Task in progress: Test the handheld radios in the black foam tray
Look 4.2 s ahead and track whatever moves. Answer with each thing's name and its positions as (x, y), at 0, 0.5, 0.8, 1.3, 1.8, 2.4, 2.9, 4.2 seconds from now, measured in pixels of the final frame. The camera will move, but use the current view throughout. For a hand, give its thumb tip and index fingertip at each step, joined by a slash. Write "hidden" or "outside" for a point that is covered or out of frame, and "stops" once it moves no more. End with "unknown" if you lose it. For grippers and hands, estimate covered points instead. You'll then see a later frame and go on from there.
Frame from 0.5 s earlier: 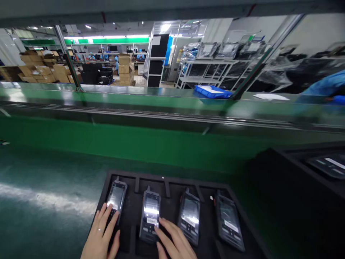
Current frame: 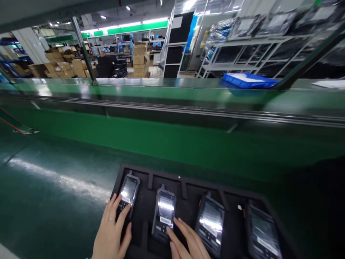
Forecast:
left hand: (124, 220)/(129, 204) (122, 221)/(130, 206) (122, 221)/(130, 206) (122, 222)/(130, 205) (125, 193)/(129, 177) (129, 194)/(135, 186) (124, 195)/(130, 189) (113, 186)/(114, 174)

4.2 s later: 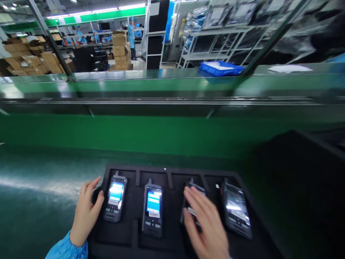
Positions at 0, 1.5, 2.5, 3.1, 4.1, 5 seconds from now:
left hand: (99, 190)/(99, 178) (192, 243)/(199, 226) (192, 242)/(201, 227) (199, 242)/(198, 219) (201, 221)/(200, 199) (201, 220)/(204, 211)
right hand: (190, 209)/(186, 190) (252, 244)/(246, 228) (256, 243)/(246, 227) (268, 238)/(258, 218) (264, 223)/(263, 203) (271, 228)/(259, 210)

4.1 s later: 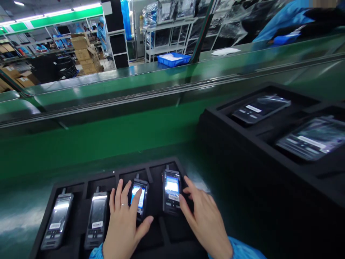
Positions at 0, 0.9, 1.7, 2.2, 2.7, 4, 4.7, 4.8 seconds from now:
black handheld radio: (58, 219) (58, 219) (65, 205) (47, 222) (50, 247) (45, 250) outside outside
left hand: (143, 210)/(141, 190) (138, 210)/(142, 200) (70, 210)/(53, 204) (55, 217)/(57, 200) (39, 253)/(66, 214) outside/(38, 219) outside/(32, 221) outside/(35, 220)
right hand: (182, 195)/(184, 177) (185, 198)/(178, 185) (180, 196)/(178, 182) (93, 256)/(85, 247) outside outside/(59, 227) outside/(47, 236) outside/(44, 239)

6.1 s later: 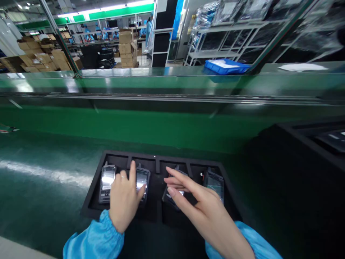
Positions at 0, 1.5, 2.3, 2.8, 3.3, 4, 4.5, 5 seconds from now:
black handheld radio: (141, 184) (137, 187) (133, 195) (135, 197) (138, 195) (136, 197) (135, 198) (136, 180)
left hand: (139, 183)/(132, 163) (133, 193)/(117, 173) (131, 207)/(113, 165) (139, 213)/(116, 165) (141, 213)/(123, 164) (134, 214)/(121, 164) (138, 218)/(122, 166) (141, 188)/(128, 159)
right hand: (171, 186)/(164, 168) (148, 216)/(139, 209) (139, 234)/(138, 182) (139, 228)/(138, 180) (137, 228)/(139, 176) (138, 243)/(132, 179) (137, 239)/(130, 178) (170, 174)/(180, 159)

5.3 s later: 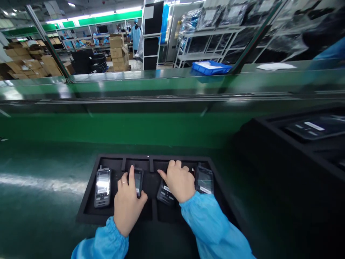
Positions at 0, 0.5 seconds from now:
left hand: (138, 187)/(131, 166) (161, 201)/(150, 176)
right hand: (161, 169)/(172, 168) (154, 179)/(156, 174)

